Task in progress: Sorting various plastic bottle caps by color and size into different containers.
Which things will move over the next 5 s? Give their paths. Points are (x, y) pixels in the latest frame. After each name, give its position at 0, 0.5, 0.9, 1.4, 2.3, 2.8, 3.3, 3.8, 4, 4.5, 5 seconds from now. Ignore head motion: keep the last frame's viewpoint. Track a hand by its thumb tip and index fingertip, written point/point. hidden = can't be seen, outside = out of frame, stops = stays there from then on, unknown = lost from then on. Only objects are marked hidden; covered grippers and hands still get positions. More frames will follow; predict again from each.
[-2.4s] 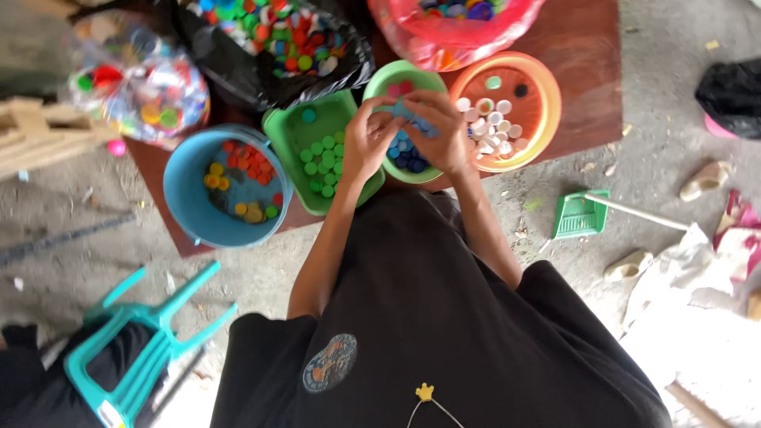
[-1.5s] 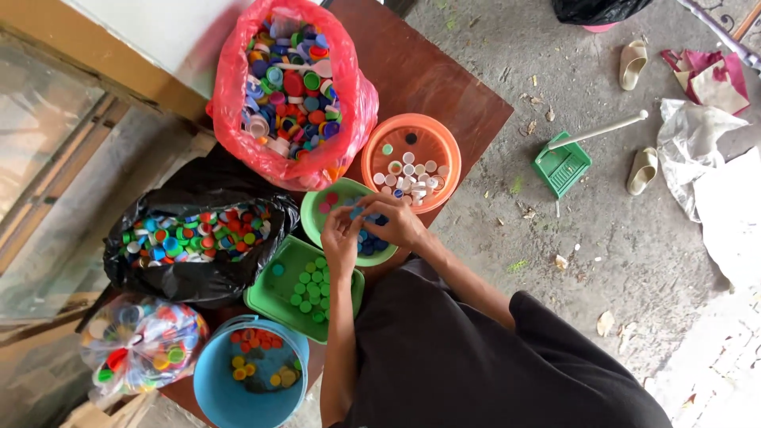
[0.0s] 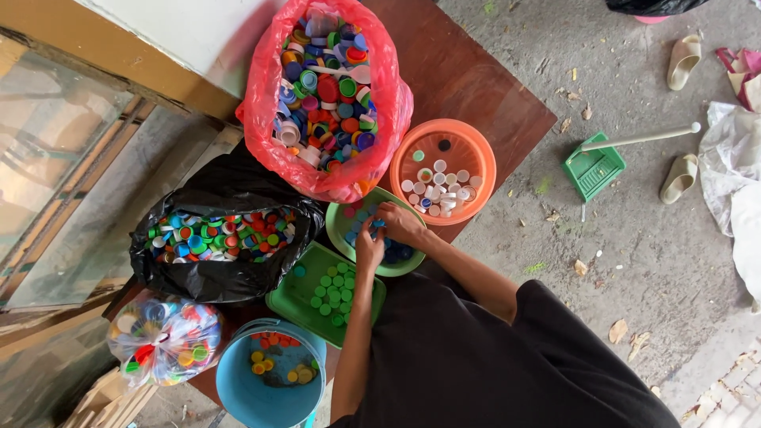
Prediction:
dark blue bottle cap: hidden (358, 141) (358, 141) (358, 141) (358, 141) (357, 140) (356, 139) (358, 142) (357, 147) (345, 148) (334, 161)
left hand: (383, 226)/(374, 215) (376, 222)/(366, 208) (373, 220)/(366, 206) (374, 224)/(367, 211) (348, 180)/(343, 170) (352, 136)/(355, 123) (356, 144)/(356, 130) (351, 145)/(352, 133) (350, 144)/(351, 134) (334, 157)/(332, 142) (326, 171)/(322, 155)
right hand: (382, 230)/(376, 219) (377, 228)/(373, 214) (377, 230)/(373, 216) (378, 228)/(372, 214) (362, 185)/(358, 171) (359, 144)/(360, 136) (366, 143)/(359, 131) (362, 148)/(363, 135) (358, 143)/(355, 136) (345, 163)/(348, 133) (332, 179)/(333, 153)

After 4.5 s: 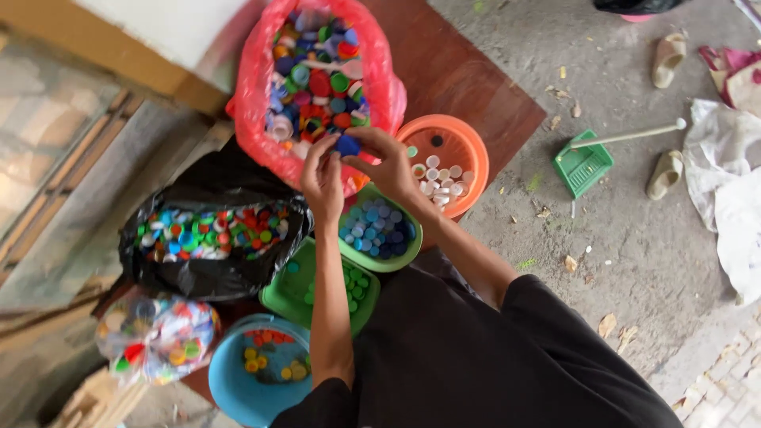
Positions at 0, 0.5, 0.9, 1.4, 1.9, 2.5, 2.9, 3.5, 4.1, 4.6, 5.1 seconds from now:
dark blue bottle cap: (347, 145) (336, 158) (336, 174) (333, 208) (330, 224) (336, 231) (334, 238) (341, 241) (364, 228) (390, 224) (393, 223)
left hand: (336, 154)/(334, 138) (328, 168)/(324, 151) (330, 179)/(324, 166) (338, 212)/(325, 199) (338, 225)/(325, 218) (334, 231)/(328, 225) (340, 238)/(328, 230) (340, 244)/(333, 236) (362, 234)/(356, 220) (391, 231)/(382, 218) (392, 227)/(387, 217)
right hand: (346, 159)/(351, 130) (334, 175)/(337, 149) (336, 185)/(333, 166) (339, 218)/(326, 201) (337, 234)/(322, 222) (341, 241)/(328, 229) (343, 242)/(331, 230) (347, 250)/(332, 233) (368, 236)/(366, 221) (391, 233)/(382, 221) (392, 230)/(387, 216)

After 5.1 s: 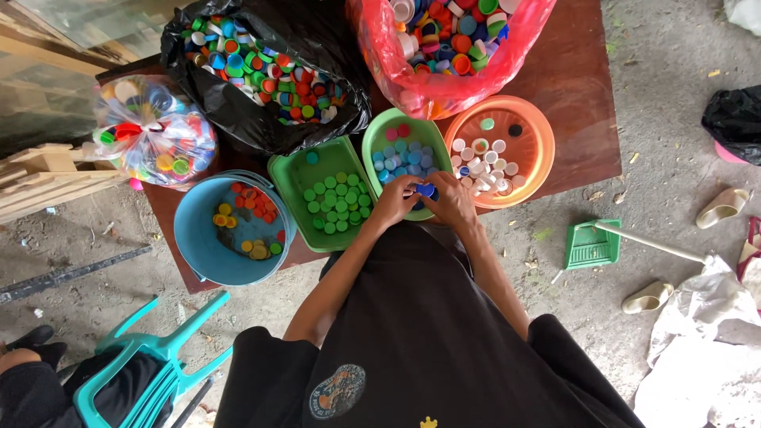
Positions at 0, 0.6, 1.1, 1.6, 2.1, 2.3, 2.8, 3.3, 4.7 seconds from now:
large white stepped cap: (402, 8) (402, 8) (402, 8) (402, 8) (402, 8) (402, 8) (402, 8) (402, 20) (444, 88)
left hand: (420, 194)/(421, 181) (418, 198)/(418, 186) (422, 187)/(391, 110) (432, 180)/(409, 104) (437, 168)/(420, 95) (426, 123)/(433, 99) (413, 74)/(403, 40) (414, 49)/(411, 13) (452, 99)/(445, 67)
right hand: (422, 197)/(427, 181) (424, 200)/(423, 187) (445, 168)/(498, 120) (457, 160)/(492, 118) (453, 152)/(486, 106) (441, 123)/(452, 91) (419, 60)/(411, 21) (417, 21)/outside (452, 102)/(477, 79)

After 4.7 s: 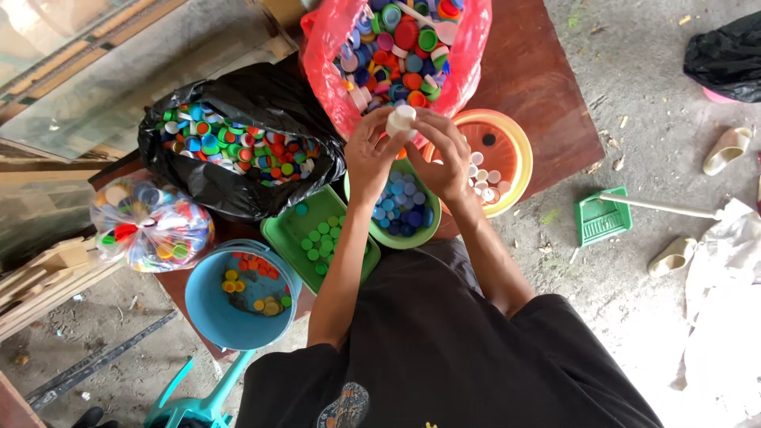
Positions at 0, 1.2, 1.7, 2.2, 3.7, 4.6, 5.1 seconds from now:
large white stepped cap: (402, 121) (416, 201) (423, 205) (408, 201) (402, 195) (512, 184) (514, 162)
left hand: (405, 137)/(391, 110) (427, 221)/(403, 182) (432, 224)/(412, 195) (414, 218)/(402, 190) (404, 202)/(401, 184) (480, 197)/(478, 175) (507, 179)/(505, 156)
right hand: (404, 141)/(416, 121) (410, 218)/(425, 187) (414, 222)/(428, 185) (413, 214)/(417, 186) (410, 186)/(415, 185) (509, 193)/(514, 172) (509, 169)/(522, 153)

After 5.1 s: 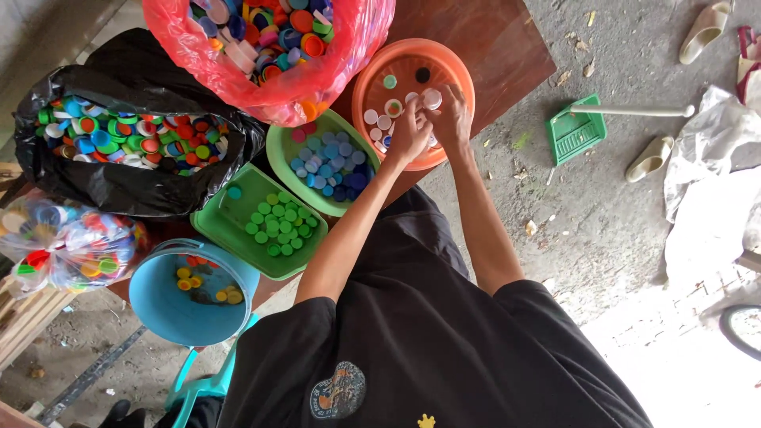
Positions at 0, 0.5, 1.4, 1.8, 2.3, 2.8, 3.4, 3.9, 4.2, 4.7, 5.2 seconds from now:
large white stepped cap: (241, 55) (241, 55) (246, 78) (248, 92) (284, 144) (320, 172) (346, 184) (332, 181) (341, 176) (448, 127) (453, 118)
left hand: (429, 119)/(422, 93) (370, 149)/(359, 124) (220, 100)/(194, 68) (223, 112)/(185, 76) (264, 181)/(210, 159) (304, 219)/(263, 198) (342, 225)/(302, 205) (327, 219)/(285, 205) (342, 210)/(321, 185) (417, 155)/(416, 130) (431, 149)/(436, 117)
right hand: (425, 109)/(435, 86) (377, 128)/(375, 104) (230, 104)/(200, 61) (224, 111)/(204, 68) (255, 185)/(232, 143) (305, 209)/(296, 158) (356, 197)/(323, 178) (341, 186)/(308, 173) (351, 184)/(332, 165) (441, 135)/(454, 115) (450, 127)/(459, 110)

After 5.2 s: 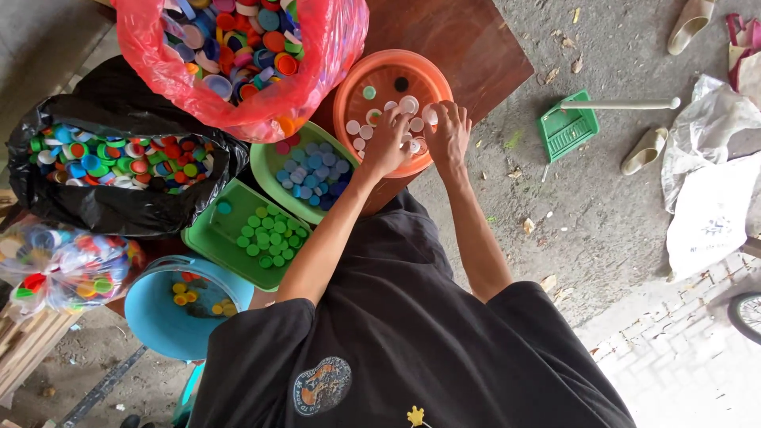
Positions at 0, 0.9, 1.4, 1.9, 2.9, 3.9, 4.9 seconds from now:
large white stepped cap: (430, 114) (391, 127) stops
red bottle cap: hidden hidden hidden (254, 87) (263, 105) (252, 88) (231, 158)
yellow bottle cap: hidden hidden hidden hidden (259, 89) (239, 96) (181, 110)
left hand: (410, 146)/(411, 113) (277, 150)/(263, 136) (216, 95)/(205, 76) (253, 96)/(236, 66) (259, 100)/(249, 75) (237, 96)/(228, 79) (229, 167)/(215, 150)
right hand: (427, 123)/(434, 106) (312, 154)/(303, 141) (243, 85)/(226, 72) (253, 90)/(241, 73) (253, 106)/(236, 81) (254, 103)/(255, 79) (236, 175)/(242, 137)

